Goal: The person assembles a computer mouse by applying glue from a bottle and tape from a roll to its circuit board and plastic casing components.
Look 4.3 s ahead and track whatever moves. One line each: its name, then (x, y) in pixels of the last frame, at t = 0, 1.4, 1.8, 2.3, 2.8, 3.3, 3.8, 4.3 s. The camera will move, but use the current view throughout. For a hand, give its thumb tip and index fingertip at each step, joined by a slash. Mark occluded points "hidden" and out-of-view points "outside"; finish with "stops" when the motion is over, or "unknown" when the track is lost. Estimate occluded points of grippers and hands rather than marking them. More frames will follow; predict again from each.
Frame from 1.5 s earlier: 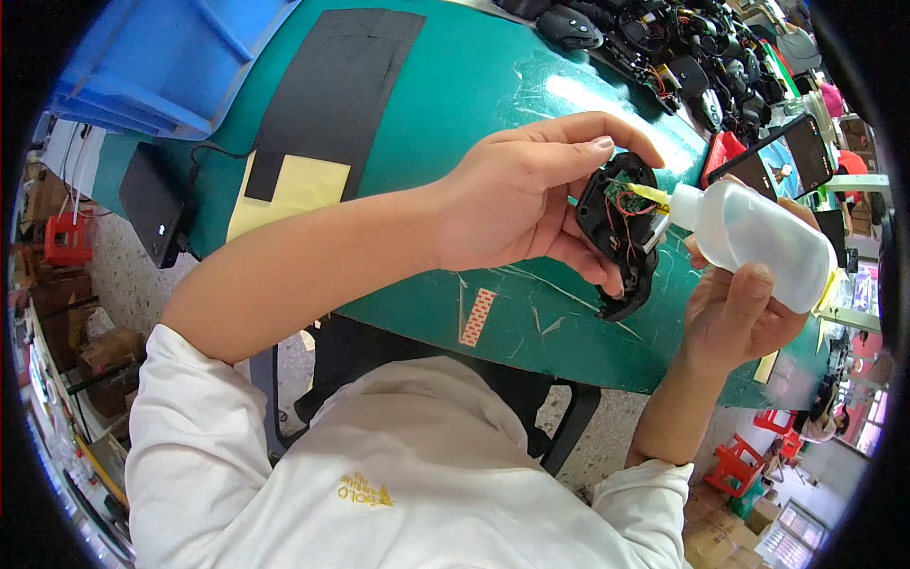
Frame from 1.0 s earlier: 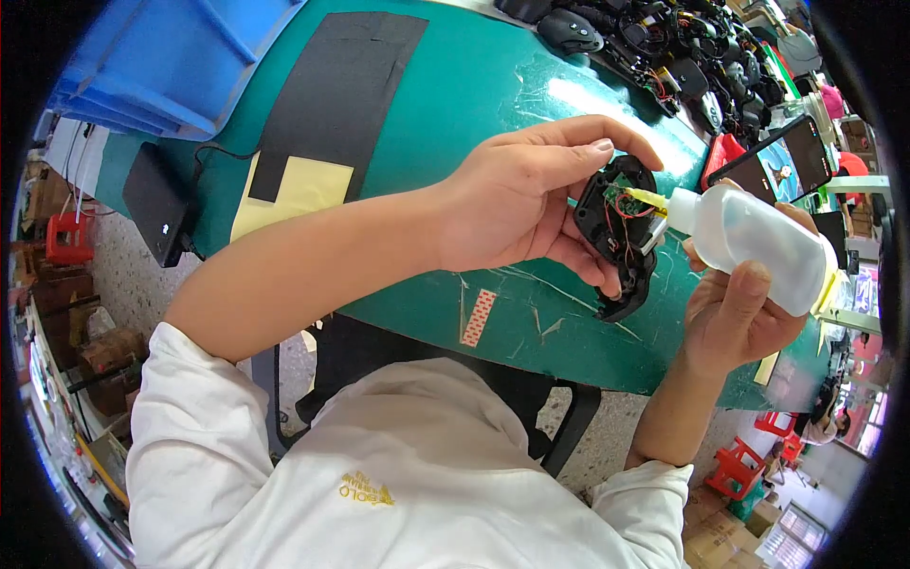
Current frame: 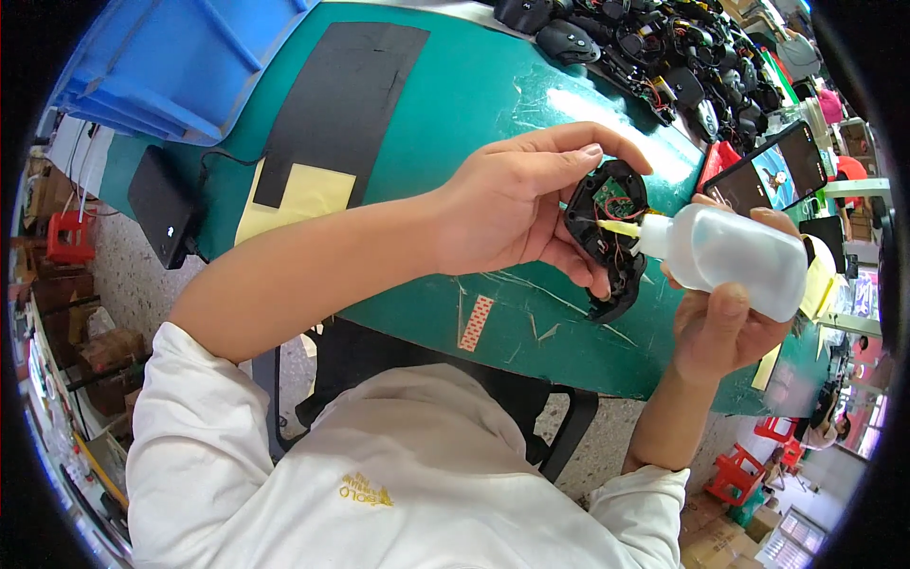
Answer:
black computer mouse: (610, 232) (597, 201) stops
translucent glue bottle: (725, 255) (770, 278) (765, 273) (759, 281) (775, 284) (760, 284) (745, 277) (765, 275)
left hand: (591, 141)/(640, 167) (570, 102)/(631, 126) (570, 102)/(629, 130) stops
right hand: (734, 281)/(760, 207) (780, 319)/(802, 239) (771, 305)/(795, 235) (769, 325)/(786, 234) (782, 327)/(799, 241) (755, 323)/(786, 238) (737, 314)/(775, 230) (763, 303)/(791, 235)

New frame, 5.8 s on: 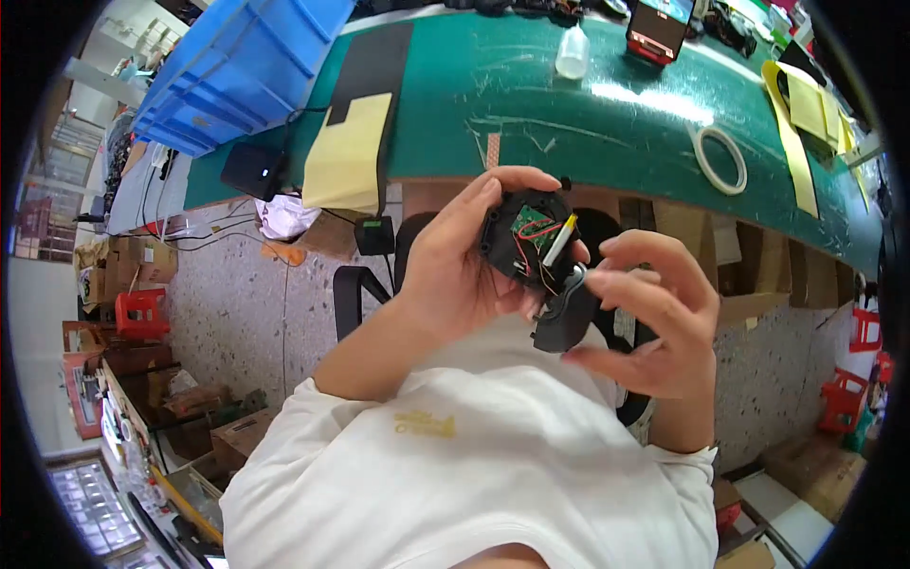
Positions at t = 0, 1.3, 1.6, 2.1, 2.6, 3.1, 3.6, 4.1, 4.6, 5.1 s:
black computer mouse: (540, 259) (553, 279) (557, 282) (550, 271) (534, 273) (555, 286) (544, 301) (563, 309) (527, 247) (519, 256)
roll of white tape: (719, 159) (719, 159) (719, 159) (719, 159) (719, 159) (719, 159) (719, 159) (719, 159) (719, 159) (688, 156)
left hand: (476, 174)/(542, 174) (518, 238)/(560, 239) (524, 246)/(564, 241) (554, 289)/(561, 224) (546, 311)/(549, 198) (539, 307)/(568, 219) (537, 263)/(560, 265) (548, 344)/(570, 275) (500, 216)/(538, 218) (525, 253)/(527, 226)
right hand: (577, 329)/(601, 266) (557, 321)/(588, 257) (541, 335)/(594, 249) (543, 307)/(581, 242) (546, 299)/(571, 254) (543, 313)/(563, 259) (547, 319)/(557, 270) (551, 323)/(574, 278) (573, 264)/(597, 231) (686, 197)/(694, 198)

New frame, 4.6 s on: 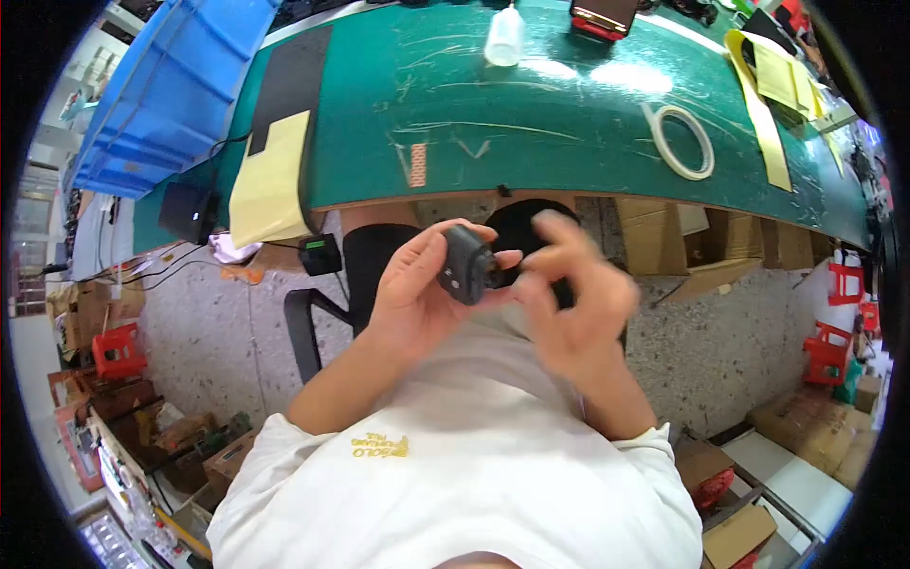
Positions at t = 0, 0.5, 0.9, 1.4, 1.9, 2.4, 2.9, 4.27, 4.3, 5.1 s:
black computer mouse: (466, 265) (460, 271) (466, 283) (465, 287) (460, 290) (453, 279) (456, 278) (448, 320) (447, 321) (449, 312)
roll of white tape: (682, 142) (652, 143) (545, 253) (547, 253) (559, 280) (561, 289) (554, 280) (543, 284) stops
left hand: (432, 234)/(477, 229) (466, 268)/(467, 236) (463, 287)/(471, 252) (496, 298)/(477, 258) (480, 286)/(475, 266) (448, 260)/(456, 249) (476, 285)/(461, 251) (452, 307)/(476, 296) (451, 312)/(476, 299) (484, 357)/(481, 309)
right hand: (518, 281)/(545, 239) (649, 189)/(658, 189) (535, 319)/(548, 301) (546, 309)/(546, 298) (552, 320)/(545, 298) (554, 328)/(548, 314) (547, 313)/(541, 299) (529, 338)/(488, 306) (525, 340)/(486, 307) (526, 347)/(480, 320)

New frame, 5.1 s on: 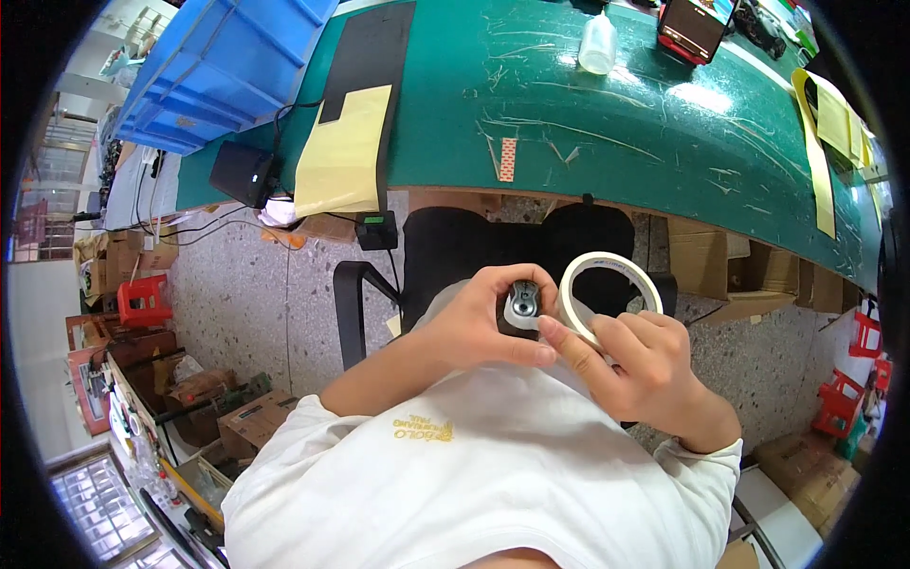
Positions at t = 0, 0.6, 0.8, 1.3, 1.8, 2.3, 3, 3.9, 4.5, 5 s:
black computer mouse: (520, 310) (517, 357) (520, 372) (521, 371) (522, 341) (527, 315) (545, 304) (538, 301) (548, 340) (555, 316)
roll of white tape: (610, 300) (593, 325) (580, 352) (571, 356) (581, 329) (602, 293) (624, 274) (626, 282) (625, 293) (626, 294)
left hand: (549, 358)/(550, 311) (518, 297)/(538, 324) (512, 290)/(543, 335) (549, 411)/(540, 350) (531, 361)/(533, 324) (531, 323)/(538, 286) (539, 289)/(557, 267) (538, 267)/(556, 272) (563, 391)/(579, 323) (570, 337)/(581, 277)
right hand: (587, 352)/(554, 323) (568, 363)/(545, 336) (557, 394)/(535, 369) (562, 396)/(538, 367) (574, 382)/(545, 342) (586, 341)/(561, 309) (605, 323)/(577, 294) (605, 329)/(583, 298) (597, 352)/(576, 323) (602, 344)/(582, 314)

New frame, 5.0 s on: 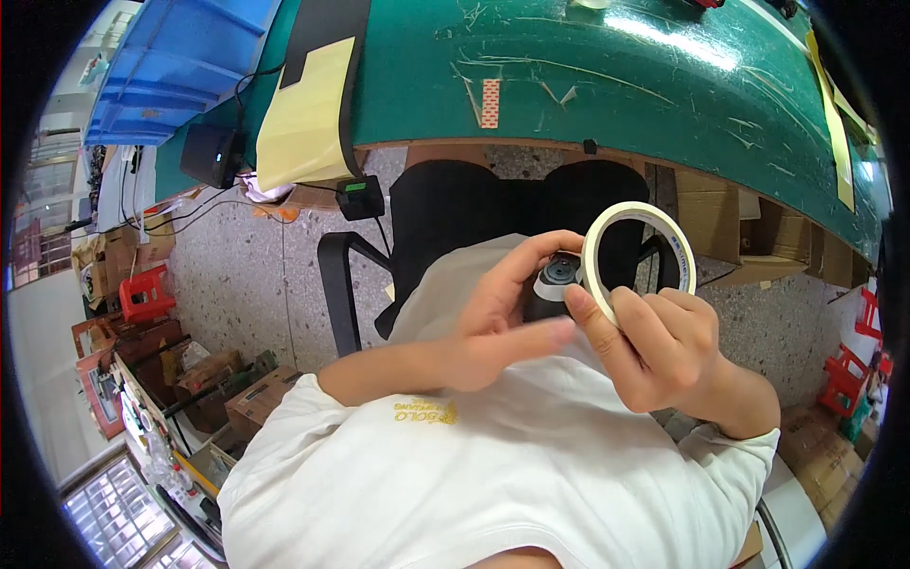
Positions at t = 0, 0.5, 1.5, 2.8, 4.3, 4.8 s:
black computer mouse: (553, 289) (536, 317) (535, 262) (498, 208) hidden hidden
roll of white tape: (640, 266) (639, 276) (643, 250) (745, 76) stops
left hand: (571, 315)/(583, 241) (531, 293)/(547, 266) (565, 274)/(577, 239) (500, 186)/(480, 132) unknown
right hand: (609, 320)/(585, 287) (612, 332)/(580, 303) (603, 304)/(599, 290) (682, 124)/(721, 89) (655, 113)/(682, 158) (643, 90)/(671, 114)

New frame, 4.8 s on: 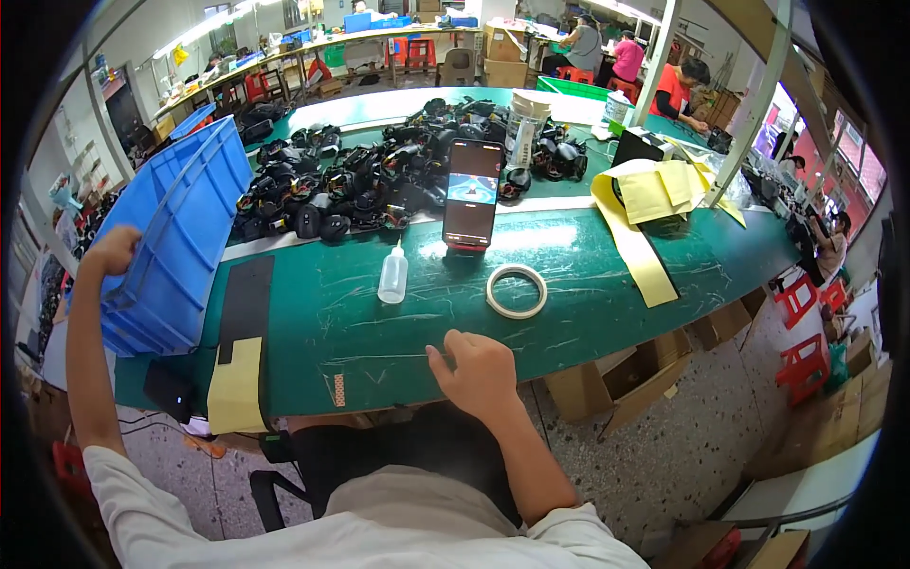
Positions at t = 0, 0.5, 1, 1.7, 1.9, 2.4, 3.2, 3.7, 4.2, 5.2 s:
translucent glue bottle: (394, 276) (394, 276) (394, 276) (394, 276) (394, 276) (394, 276) (394, 276) (394, 276) (394, 276) (388, 230)
black computer mouse: hidden hidden hidden hidden hidden hidden (399, 170) (364, 261) (348, 290) (325, 296)
left hand: (131, 257)/(137, 248) (353, 273)/(337, 268) (348, 278)/(338, 277) (347, 278)/(336, 276) (347, 279)/(337, 276) (346, 265)/(342, 264) (352, 266)/(346, 268) (323, 254)/(351, 251) (362, 291)/(360, 268) (286, 253)/(345, 265)
right hand: (434, 350)/(457, 358) (436, 354)/(460, 363) (442, 359)/(463, 366) (438, 356)/(462, 368) (439, 358)/(463, 370) (448, 344)/(464, 358) (421, 182)/(402, 163) (378, 285)/(350, 222) (370, 269)/(357, 239) (399, 238)/(416, 202)

